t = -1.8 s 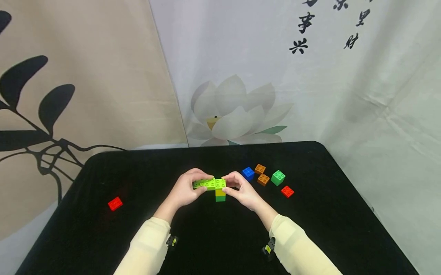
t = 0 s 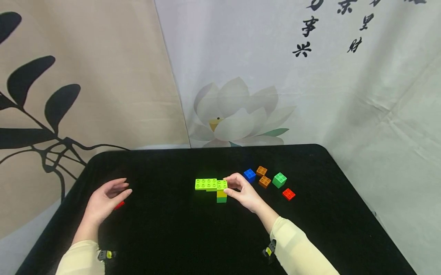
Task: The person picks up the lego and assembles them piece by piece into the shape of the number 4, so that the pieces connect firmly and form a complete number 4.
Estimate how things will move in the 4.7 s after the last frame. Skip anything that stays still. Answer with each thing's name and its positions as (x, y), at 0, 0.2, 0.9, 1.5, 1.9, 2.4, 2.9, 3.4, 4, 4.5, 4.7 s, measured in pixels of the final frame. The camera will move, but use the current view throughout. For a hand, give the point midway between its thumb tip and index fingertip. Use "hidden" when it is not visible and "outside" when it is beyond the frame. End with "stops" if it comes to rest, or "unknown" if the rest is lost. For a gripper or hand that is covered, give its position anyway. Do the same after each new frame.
flat red lego brick: (119, 205) (119, 205) (119, 205) (118, 202) (118, 201) (118, 200) (133, 196) (158, 194) (180, 190) (194, 189) (198, 190)
left hand: (124, 184) (121, 187) (117, 196) (115, 201) (115, 202) (116, 200) (132, 195) (155, 194) (178, 190) (191, 188) (194, 188)

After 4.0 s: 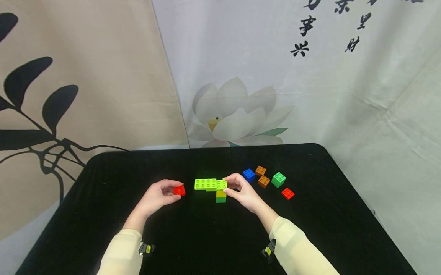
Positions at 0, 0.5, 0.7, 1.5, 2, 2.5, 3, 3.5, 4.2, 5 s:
flat red lego brick: (179, 190) (193, 189) (197, 190) (201, 191) stops
left hand: (177, 190) (190, 188) (193, 188) (197, 185) stops
right hand: (220, 184) (221, 184) (220, 184) (221, 184) (221, 184) (220, 184) (219, 184) (226, 184) (265, 184) (285, 186)

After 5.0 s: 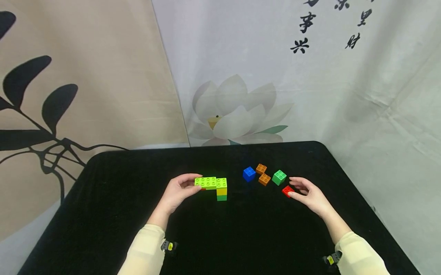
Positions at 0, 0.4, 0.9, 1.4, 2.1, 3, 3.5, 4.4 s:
flat red lego brick: (288, 191) (288, 191) (288, 190) (288, 190) (284, 188) (248, 183) (234, 180) (223, 180)
right hand: (286, 185) (286, 187) (285, 190) (284, 191) (281, 189) (244, 183) (231, 180) (219, 179)

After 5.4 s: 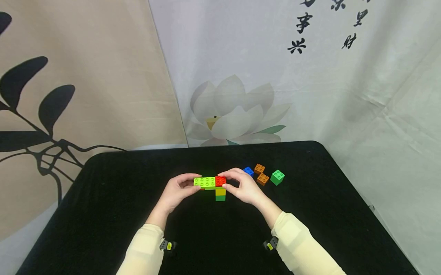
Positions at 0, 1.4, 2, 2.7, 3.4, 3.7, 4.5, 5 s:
right hand: (217, 180) (217, 181) (217, 181) (217, 181) (219, 181) (227, 184) (271, 176) (280, 172)

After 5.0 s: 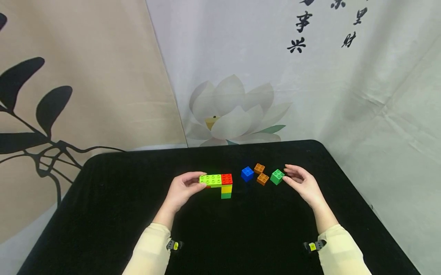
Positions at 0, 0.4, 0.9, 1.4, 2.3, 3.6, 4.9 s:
green square lego brick: (277, 176) (277, 176) (277, 176) (278, 176) (261, 172) (233, 177) (231, 176)
right hand: (281, 171) (278, 171) (275, 173) (274, 174) (258, 170) (229, 174) (227, 174)

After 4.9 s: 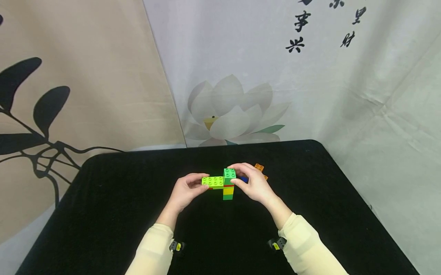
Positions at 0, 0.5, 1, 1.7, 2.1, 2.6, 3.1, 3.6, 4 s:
right hand: (226, 174) (225, 174) (225, 174) (226, 175) (227, 174) (241, 169) stops

